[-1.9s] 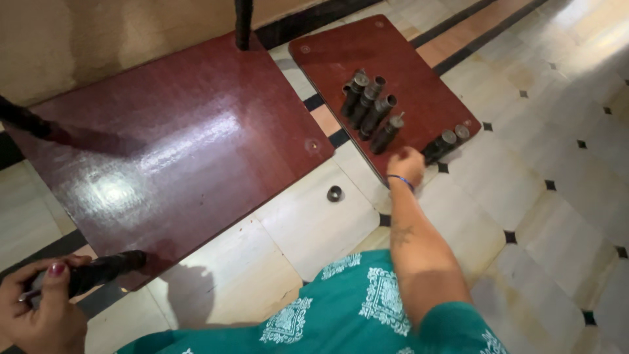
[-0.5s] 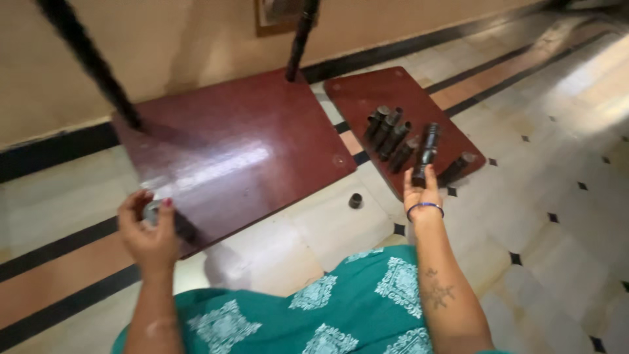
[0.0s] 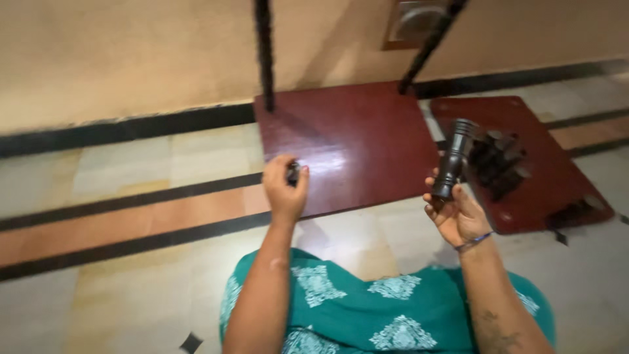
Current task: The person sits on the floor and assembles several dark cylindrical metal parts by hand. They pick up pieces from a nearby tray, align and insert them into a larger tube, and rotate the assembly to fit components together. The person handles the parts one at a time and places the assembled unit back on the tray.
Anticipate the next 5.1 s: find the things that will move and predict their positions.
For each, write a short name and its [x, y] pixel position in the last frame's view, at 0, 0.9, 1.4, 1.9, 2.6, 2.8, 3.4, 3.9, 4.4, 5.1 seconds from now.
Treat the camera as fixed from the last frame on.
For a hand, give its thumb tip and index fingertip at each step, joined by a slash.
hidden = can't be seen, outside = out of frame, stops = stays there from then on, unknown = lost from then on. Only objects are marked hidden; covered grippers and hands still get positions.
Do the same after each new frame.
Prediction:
dark ridged cylindrical leg segment: [453, 160] [331, 138] [330, 133] [330, 136] [312, 139] [311, 136] [310, 141] [308, 142] [309, 149] [312, 150]
left hand: [305, 168]/[296, 161] [303, 175]/[300, 166] [301, 184]/[297, 162] [302, 185]/[299, 161] [302, 184]/[295, 151] [309, 177]/[293, 149] [309, 176]/[296, 148] [305, 173]/[294, 153] [306, 176]/[293, 155] [306, 174]/[289, 149]
right hand: [460, 186]/[441, 174] [329, 144]/[326, 138] [320, 154]/[326, 127] [318, 156]/[327, 131] [301, 174]/[312, 131] [299, 172]/[315, 131] [297, 170]/[308, 127] [295, 170]/[306, 133] [290, 177]/[301, 142] [290, 176]/[302, 145]

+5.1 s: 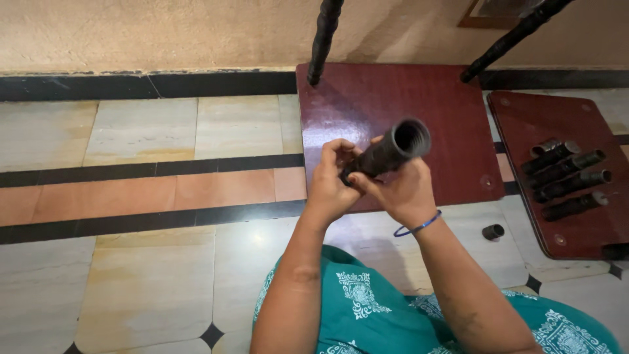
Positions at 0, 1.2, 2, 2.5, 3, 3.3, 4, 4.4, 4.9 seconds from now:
dark ridged cylindrical leg segment: [386, 153] [381, 157] [378, 156] [378, 154] [367, 153] [370, 148] [379, 153] [382, 146] [382, 154]
left hand: [370, 179]/[355, 147] [346, 192]/[348, 127] [322, 151]/[342, 119] [345, 160]/[332, 118] [321, 157]/[308, 121] [341, 162]/[325, 124] [335, 186]/[324, 141] [348, 143]/[374, 112] [354, 163]/[374, 139]
right hand: [355, 181]/[375, 146] [355, 181]/[373, 140] [336, 183]/[339, 169] [336, 180]/[345, 156] [334, 178]/[342, 160] [331, 182]/[341, 161] [332, 182]/[345, 151] [330, 183]/[334, 163] [338, 175]/[339, 164]

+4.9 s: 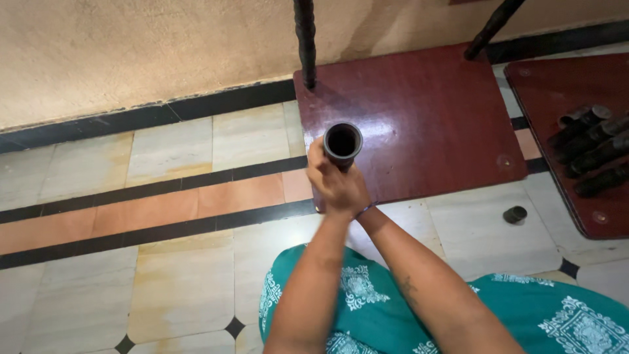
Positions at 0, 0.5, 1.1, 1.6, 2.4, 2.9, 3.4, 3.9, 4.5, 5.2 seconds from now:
dark ridged cylindrical leg segment: [342, 149] [337, 153] [334, 149] [338, 144] [334, 153] [354, 149] [308, 159] [305, 165] [308, 163] [324, 156]
left hand: [311, 162]/[337, 135] [301, 162]/[320, 128] [289, 144]/[327, 123] [364, 156]/[334, 134] [363, 170]/[330, 141] [337, 192]/[335, 148] [343, 189]/[348, 167] stops
right hand: [321, 173]/[323, 162] [318, 177]/[323, 157] [315, 178]/[324, 158] [317, 175]/[317, 164] [317, 181]/[322, 160] [341, 191]/[349, 152] [350, 158]/[305, 148] [323, 172]/[300, 140] [328, 170]/[305, 134] [327, 159]/[341, 125]

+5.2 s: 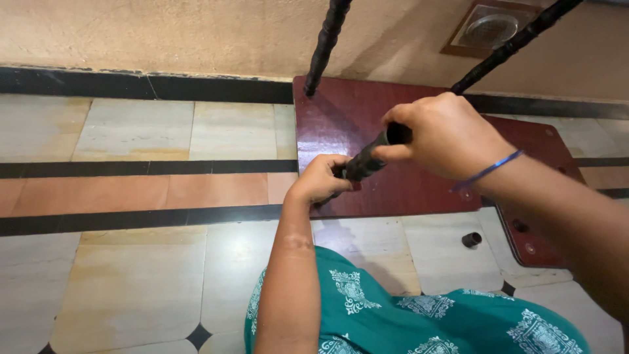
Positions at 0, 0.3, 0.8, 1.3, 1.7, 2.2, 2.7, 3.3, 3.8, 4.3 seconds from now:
left hand: [356, 191]/[360, 174] [355, 190]/[360, 174] [359, 189]/[360, 174] [356, 189]/[360, 173] [352, 189]/[360, 173] [352, 191]/[356, 173] [351, 189]/[353, 172] [353, 190]/[354, 172] [346, 192]/[349, 175] [340, 191]/[351, 173]
right hand: [379, 155]/[393, 129] [395, 164]/[381, 125] [384, 162]/[382, 119] [380, 148]/[411, 128] [405, 161]/[381, 129] [395, 165]/[373, 127] [368, 155]/[398, 134] [361, 149]/[399, 131] [378, 165]/[388, 135] [395, 168]/[373, 135]

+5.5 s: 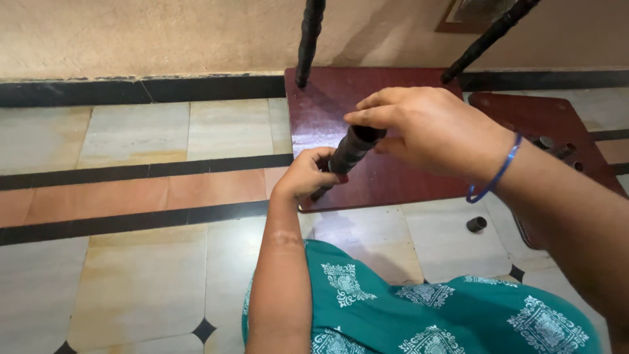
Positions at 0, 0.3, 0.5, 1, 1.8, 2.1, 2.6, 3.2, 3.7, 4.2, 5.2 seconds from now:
left hand: [344, 183]/[346, 164] [340, 183]/[345, 163] [341, 181]/[344, 161] [340, 182]/[346, 161] [342, 180]/[344, 158] [338, 182]/[346, 159] [336, 181]/[342, 153] [337, 182]/[343, 158] [341, 184]/[347, 157] [337, 182]/[340, 152] [336, 183]/[344, 156]
right hand: [378, 152]/[351, 117] [352, 143]/[377, 119] [353, 149]/[360, 107] [338, 135]/[382, 123] [343, 151]/[355, 104] [369, 150]/[348, 118] [364, 154]/[345, 117] [358, 158]/[344, 121] [337, 126]/[362, 109] [341, 134]/[382, 124] [367, 156]/[351, 121]

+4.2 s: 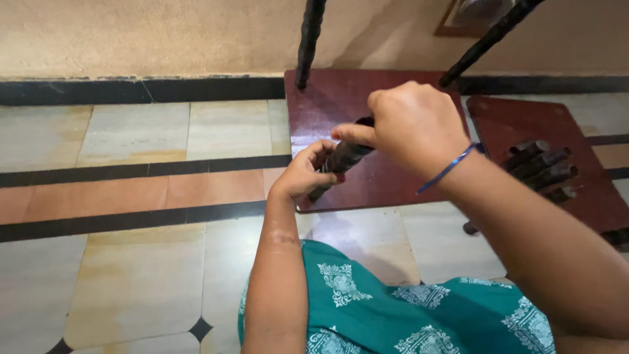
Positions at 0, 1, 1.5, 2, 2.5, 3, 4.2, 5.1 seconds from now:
right hand: [342, 133]/[383, 124] [368, 155]/[352, 120] [359, 159]/[341, 112] [338, 141]/[379, 125] [344, 146]/[370, 122] [363, 152]/[350, 118] [333, 148]/[352, 110] [365, 152]/[354, 117]

